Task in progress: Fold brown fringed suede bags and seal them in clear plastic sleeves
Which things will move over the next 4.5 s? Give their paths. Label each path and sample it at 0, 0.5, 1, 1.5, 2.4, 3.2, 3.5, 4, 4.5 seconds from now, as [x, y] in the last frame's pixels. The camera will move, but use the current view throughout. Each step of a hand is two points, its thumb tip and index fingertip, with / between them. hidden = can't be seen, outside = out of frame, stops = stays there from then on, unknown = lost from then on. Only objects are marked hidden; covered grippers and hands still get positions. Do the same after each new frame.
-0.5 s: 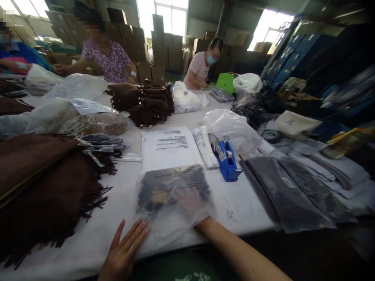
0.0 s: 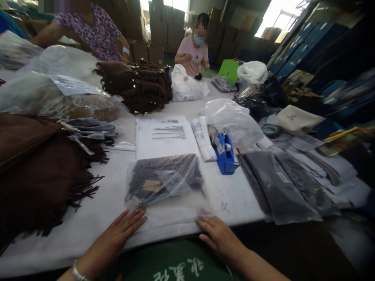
fringed bag in clear plastic sleeve: [166, 186] [166, 185] [158, 198] [158, 198] [161, 187] stops
left hand: [123, 233]/[146, 221] [128, 229]/[141, 217] [117, 211]/[114, 211] [170, 235]/[172, 231] [172, 213]/[177, 204] [199, 206]/[210, 201] [203, 200]/[208, 202] [203, 194]/[210, 187] [198, 197]/[207, 186]
right hand: [201, 235]/[195, 222] [216, 213]/[202, 198] [196, 205]/[197, 213] [212, 225]/[210, 216] [212, 214]/[210, 210] [215, 215]/[211, 210] [215, 216]/[211, 210] [213, 218]/[210, 211] [216, 219]/[212, 210]

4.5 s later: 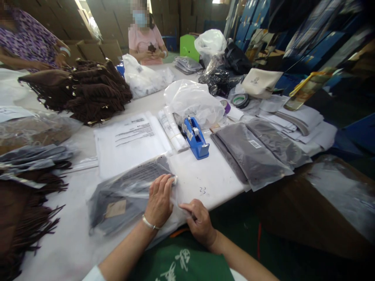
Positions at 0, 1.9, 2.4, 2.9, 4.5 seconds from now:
fringed bag in clear plastic sleeve: [130, 198] [143, 206] hidden hidden [150, 203]
left hand: [167, 196]/[174, 181] [134, 209]/[132, 209] unknown
right hand: [188, 212]/[181, 205] [180, 195]/[186, 204] [206, 138]/[202, 143] [206, 140]/[206, 135] [127, 196]/[131, 201]

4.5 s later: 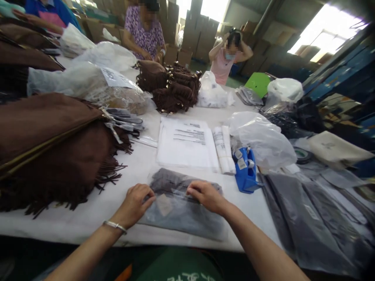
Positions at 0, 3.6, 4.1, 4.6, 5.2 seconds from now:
fringed bag in clear plastic sleeve: [183, 203] outside stops
brown fringed suede bag: [53, 144] [53, 144] [41, 147] [144, 156] [189, 195]
left hand: [155, 198]/[153, 199] [94, 146]/[96, 136] [29, 95]/[19, 96] [147, 178]/[151, 173] [158, 219]/[159, 223]

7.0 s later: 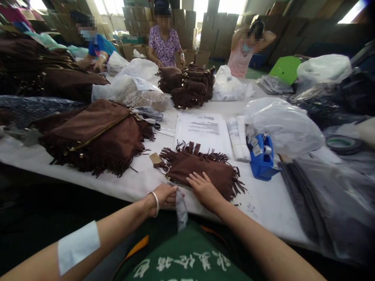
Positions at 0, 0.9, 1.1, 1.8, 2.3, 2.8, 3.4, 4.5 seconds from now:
brown fringed suede bag: [201, 175] [196, 172] [196, 171] [201, 167] [203, 168] [201, 174] [195, 176] [192, 179]
left hand: [182, 186]/[182, 193] [156, 158]/[154, 155] [148, 160]/[144, 161] [193, 171]/[199, 163] [199, 180]/[213, 174] [198, 192]/[213, 183] [156, 176]/[159, 179] [158, 172]/[168, 171]
right hand: [193, 188]/[186, 178] [189, 190]/[181, 179] [189, 190]/[181, 179] [215, 209]/[207, 200] [216, 204]/[212, 191] [251, 175]/[232, 166] [206, 190]/[201, 175] [190, 195]/[174, 182]

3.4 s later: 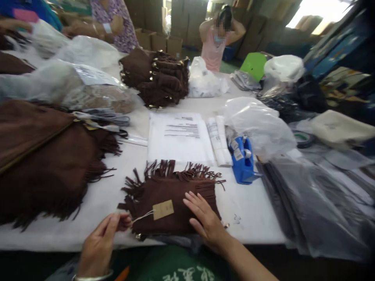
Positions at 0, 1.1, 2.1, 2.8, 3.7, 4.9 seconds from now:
brown fringed suede bag: [175, 205] [173, 209] [181, 206] [175, 192] [176, 209] [176, 196]
left hand: [119, 218]/[125, 217] [123, 208]/[140, 200] [129, 191]/[137, 192] [159, 158]/[169, 166] [145, 181]/[147, 171] [168, 162]/[171, 161]
right hand: [189, 221]/[182, 203] [170, 231]/[147, 221] [226, 175]/[215, 188] [193, 152]/[184, 169] [187, 188]/[180, 175] [148, 215]/[139, 204]

